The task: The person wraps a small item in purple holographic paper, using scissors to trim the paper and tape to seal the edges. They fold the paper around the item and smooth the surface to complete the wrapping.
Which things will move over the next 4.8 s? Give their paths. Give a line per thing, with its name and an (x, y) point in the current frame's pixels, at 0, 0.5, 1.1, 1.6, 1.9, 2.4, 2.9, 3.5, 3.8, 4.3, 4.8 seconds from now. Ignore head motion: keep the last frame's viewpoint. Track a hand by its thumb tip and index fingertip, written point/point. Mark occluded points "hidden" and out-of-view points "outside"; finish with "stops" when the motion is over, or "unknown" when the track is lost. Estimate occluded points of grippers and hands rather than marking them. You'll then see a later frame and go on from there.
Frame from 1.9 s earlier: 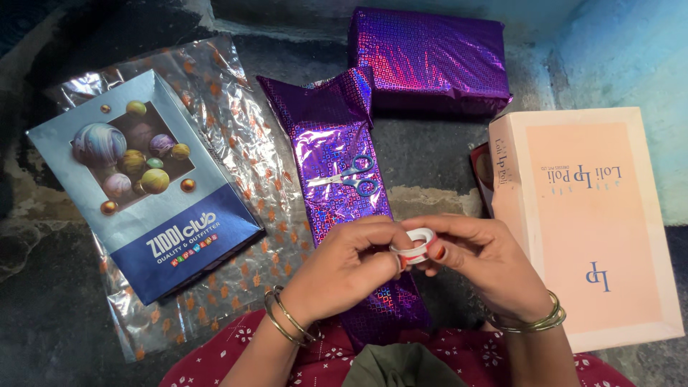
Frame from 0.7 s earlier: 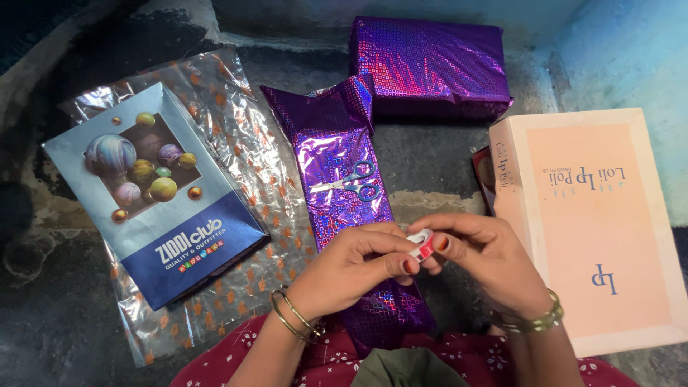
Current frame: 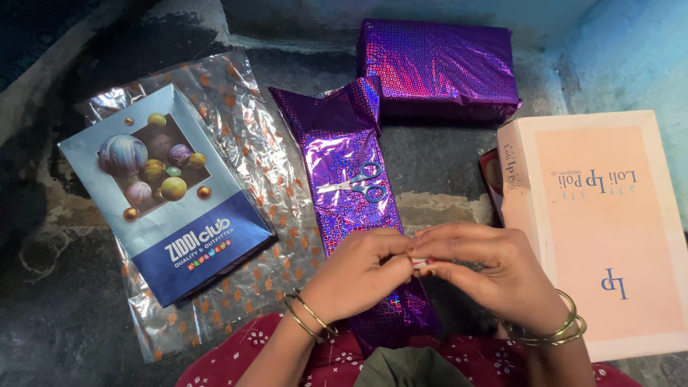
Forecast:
small red and white tape roll: (419, 262) (418, 253) (443, 251) (448, 235) (446, 254) (452, 258) (447, 258) (442, 253) (430, 257) (430, 244) (438, 215)
left hand: (409, 262)/(420, 262) (409, 254)/(413, 261) (419, 248)/(439, 240) (426, 258)/(443, 234) (440, 279)/(437, 248) (445, 282)/(438, 258) (442, 281)/(432, 263) (426, 269)/(428, 226) (407, 261)/(416, 245) (410, 249)/(400, 239) (426, 280)/(415, 270)
right hand: (432, 270)/(420, 252) (431, 252)/(422, 233) (451, 240)/(438, 224) (461, 230)/(455, 212) (456, 241)/(451, 226) (462, 244)/(456, 229) (458, 244)/(453, 229) (452, 240)/(448, 221) (440, 245)/(431, 227) (440, 233)/(429, 216) (454, 205)/(437, 199)

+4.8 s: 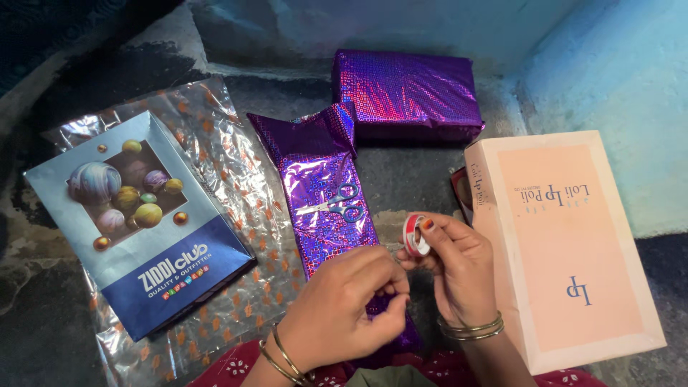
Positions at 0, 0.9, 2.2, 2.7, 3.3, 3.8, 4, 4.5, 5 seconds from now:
small red and white tape roll: (416, 235) (407, 255) (391, 234) (389, 233) (382, 233) (389, 236) (393, 238) (402, 242) hidden
blue-handled scissors: (334, 205) (334, 205) (334, 205) (334, 205) (334, 205) (340, 204) (341, 200) (446, 181) (529, 317)
left hand: (406, 301)/(395, 292) (366, 250)/(353, 261) (349, 252)/(332, 253) (315, 254)/(292, 243) (400, 294)/(368, 247) (403, 298)/(368, 250) (398, 298)/(368, 255) (381, 220)/(378, 206) (406, 249)/(425, 201)
right hand: (431, 225)/(415, 220) (408, 269)/(402, 225) (373, 245)/(398, 231) (372, 246)/(399, 229) (376, 215)/(395, 226) (363, 211)/(354, 192) (359, 206)/(355, 189) (454, 195)/(454, 203) (509, 348)/(493, 345)

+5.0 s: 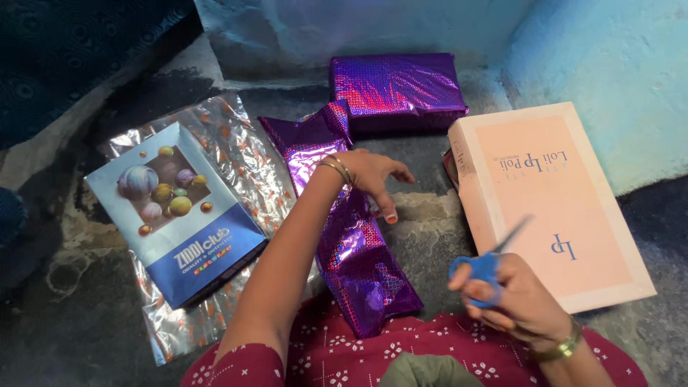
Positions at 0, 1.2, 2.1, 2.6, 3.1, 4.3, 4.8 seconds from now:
small red and white tape roll: hidden (385, 202) (393, 191) (393, 189) (397, 181) (331, 226) (402, 197)
blue-handled scissors: (491, 261) (385, 243) (398, 235) (396, 232) (425, 238) hidden (424, 234)
left hand: (385, 218)/(403, 178) (384, 209)/(380, 203) (394, 207)/(401, 191) (394, 206)/(399, 191) (397, 193)/(400, 179) (325, 222)/(330, 220) (385, 185)/(402, 192)
right hand: (471, 286)/(462, 289) (380, 258)/(402, 273) (395, 247)/(425, 264) (392, 246)/(426, 256) (422, 256)/(441, 260) (408, 237)/(384, 216) (411, 175)/(383, 171)

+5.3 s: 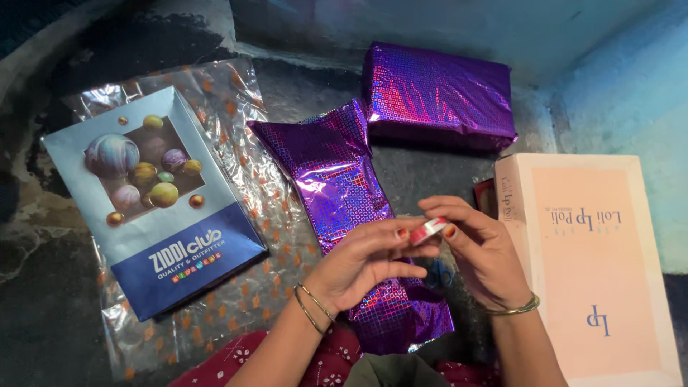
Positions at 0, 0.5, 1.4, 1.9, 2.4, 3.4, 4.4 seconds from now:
small red and white tape roll: (428, 230) (425, 227) (429, 224) (417, 260) (429, 253) (423, 243) hidden
left hand: (400, 233)/(426, 224) (395, 228)/(407, 228) (418, 264)/(412, 207) (402, 280)/(414, 237) (404, 266)/(411, 244) (394, 251)/(386, 244) (382, 198)/(378, 179)
right hand: (446, 229)/(434, 216) (442, 230)/(431, 216) (450, 224)/(432, 210) (439, 246)/(418, 235) (462, 245)/(428, 221) (420, 263)/(419, 213) (449, 211)/(407, 205)

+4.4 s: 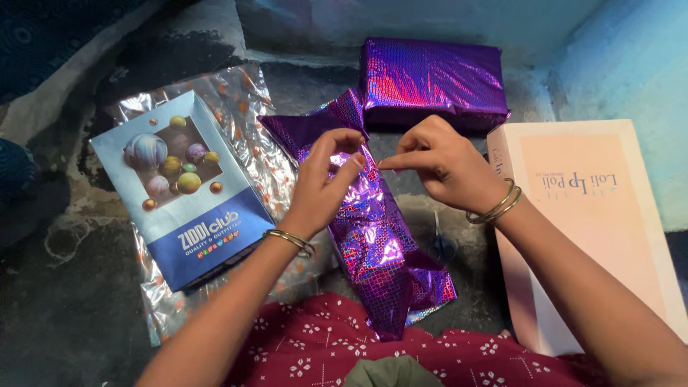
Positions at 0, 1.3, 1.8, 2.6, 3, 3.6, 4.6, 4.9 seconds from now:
blue-handled scissors: (440, 239) (440, 239) (440, 239) (440, 239) (435, 236) (444, 215) (409, 211) (408, 208)
left hand: (359, 163)/(358, 151) (353, 185)/(342, 177) (353, 183)/(325, 163) (366, 205)/(352, 178) (405, 164)/(397, 135) (382, 184)/(391, 180) (386, 178)/(400, 174) (391, 177)/(407, 173)
right hand: (426, 172)/(383, 167) (406, 186)/(373, 185) (402, 184)/(375, 185) (407, 183)/(372, 177) (436, 226)/(445, 213) (437, 221)/(446, 213) (412, 230)/(415, 221) (408, 223)/(412, 222)

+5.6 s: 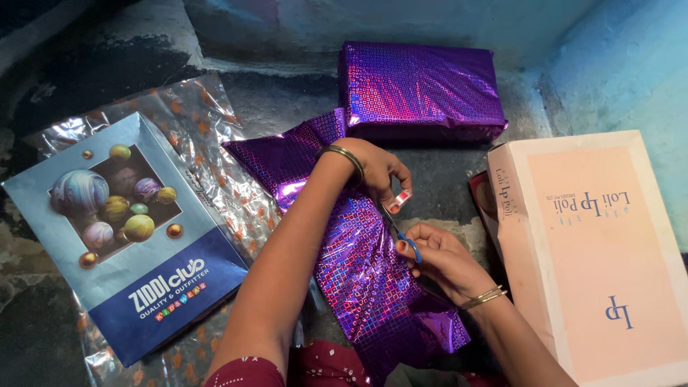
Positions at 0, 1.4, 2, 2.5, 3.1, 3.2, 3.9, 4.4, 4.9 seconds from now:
small red and white tape roll: (401, 198) (303, 270) (312, 279) (423, 225) (445, 197) (445, 197) (445, 197) (445, 197) hidden
blue-handled scissors: (401, 235) hidden (456, 310) (456, 310) (456, 310) (456, 310) hidden hidden hidden
long parcel partly wrapped in purple holographic paper: (350, 242) (345, 254) (358, 276) (358, 276) (353, 257) (353, 256) (391, 290) (387, 251) (435, 336)
left hand: (393, 215)/(404, 202) (303, 292)/(299, 274) (296, 294)/(317, 287) (369, 308)/(346, 285) (316, 274)/(329, 261) (312, 271)/(330, 265) (285, 263)/(327, 252) (281, 243)/(320, 227) (277, 285)/(334, 246)
right hand: (401, 247)/(406, 247) (410, 259)/(380, 222) (422, 271)/(416, 226) (441, 249)/(436, 235) (397, 230)/(384, 224) (404, 224)/(382, 227) outside/(603, 222) outside/(652, 248) outside

